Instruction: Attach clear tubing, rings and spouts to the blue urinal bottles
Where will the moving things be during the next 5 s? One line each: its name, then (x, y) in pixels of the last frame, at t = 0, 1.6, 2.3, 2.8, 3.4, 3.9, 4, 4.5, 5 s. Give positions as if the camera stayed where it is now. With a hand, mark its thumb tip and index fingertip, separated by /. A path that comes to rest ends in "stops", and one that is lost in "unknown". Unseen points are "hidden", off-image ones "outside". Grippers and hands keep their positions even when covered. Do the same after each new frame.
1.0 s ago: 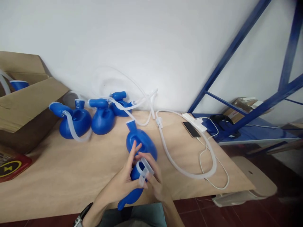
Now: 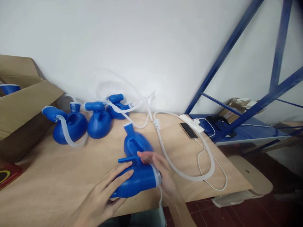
blue spout with handle: (135, 180) (132, 196) (129, 193) (116, 176) (120, 179) (121, 181) (123, 181) (125, 184) (132, 194)
clear plastic ring cap: (158, 175) hidden hidden (120, 151) (124, 154) (127, 157) (129, 158) (131, 161) (148, 181)
left hand: (123, 189)/(131, 172) (135, 181)/(138, 189) (131, 189)/(132, 174) (108, 168)/(123, 173) (112, 172)/(126, 178) (116, 174)/(130, 176) (117, 175)/(131, 175) (122, 182)/(124, 168) (133, 200)/(131, 176)
right hand: (153, 154)/(144, 155) (139, 213)/(120, 179) (133, 172)/(123, 180) (142, 170)/(140, 151) (142, 167)/(134, 160) (143, 165)/(137, 161) (144, 165)/(137, 162) (141, 172)/(132, 165) (154, 182)/(146, 156)

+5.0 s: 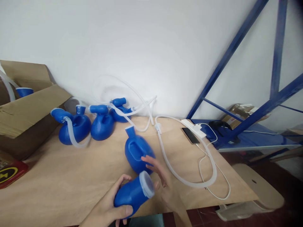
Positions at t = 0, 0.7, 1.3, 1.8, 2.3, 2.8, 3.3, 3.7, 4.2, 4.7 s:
blue spout with handle: (131, 195) (134, 193) hidden hidden (112, 162) stops
clear plastic ring cap: (147, 184) hidden hidden hidden (117, 147) (119, 146) (119, 144) hidden hidden hidden
clear corrugated tube: (215, 172) (215, 172) (215, 172) (215, 172) (215, 172) (214, 171) (179, 144) (179, 145) (178, 142) (176, 138)
right hand: (153, 183)/(145, 158) (149, 174)/(138, 175) unknown

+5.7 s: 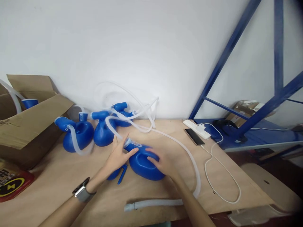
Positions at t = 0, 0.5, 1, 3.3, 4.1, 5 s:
blue spout with handle: (116, 173) (116, 173) (116, 173) (111, 169) (114, 170) (132, 184)
clear plastic ring cap: hidden hidden hidden (117, 154) (90, 173) (105, 186)
blue urinal bottle: (146, 163) (147, 162) (147, 161) (149, 156) stops
right hand: (148, 156)/(145, 149) (148, 157)/(145, 149) (148, 157)/(145, 148) (151, 192)/(141, 186) (149, 170)/(143, 165) (159, 157)/(170, 176)

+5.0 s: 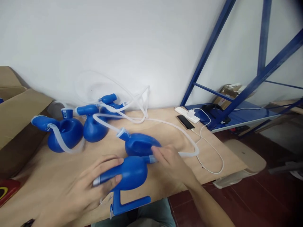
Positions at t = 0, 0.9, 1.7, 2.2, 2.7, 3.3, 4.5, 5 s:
blue spout with handle: (126, 175) (130, 168) (134, 174) (132, 181) (137, 188) (123, 172) (127, 175) (127, 178)
clear plastic ring cap: (97, 182) (106, 174) (113, 186) (108, 192) (113, 206) (103, 184) (106, 185) (107, 188)
clear corrugated tube: (170, 124) (176, 123) (174, 122) (174, 124) (173, 124) (176, 129) (175, 125) (176, 124)
left hand: (111, 179)/(122, 168) (126, 173)/(123, 159) (128, 168)/(128, 169) (136, 192)/(123, 173) (137, 194)/(128, 177) (121, 175)/(114, 162) (126, 179)/(119, 169) (129, 183)/(120, 170)
right hand: (152, 145)/(164, 161) (157, 152)/(160, 167) (160, 158)/(162, 168) (160, 152)/(164, 166) (159, 147)/(160, 161) (157, 155)/(147, 161) (154, 161)/(154, 175) (152, 165)/(150, 176)

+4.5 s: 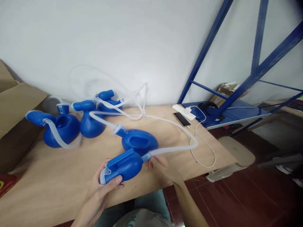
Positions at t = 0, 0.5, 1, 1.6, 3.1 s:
blue spout with handle: (123, 168) (123, 170) (128, 172) (128, 177) (114, 168)
clear plastic ring cap: (103, 177) (104, 180) (109, 184) (113, 198) (99, 186)
clear corrugated tube: (170, 121) (171, 120) (166, 119) stops
left hand: (123, 171)/(116, 163) (126, 174)/(117, 163) (131, 181)/(123, 166) (122, 188)/(122, 177) (114, 176)/(107, 164)
right hand: (150, 155)/(150, 168) (147, 158)/(146, 169) (148, 159)/(149, 172) (153, 157)/(146, 169) (151, 150)/(150, 151)

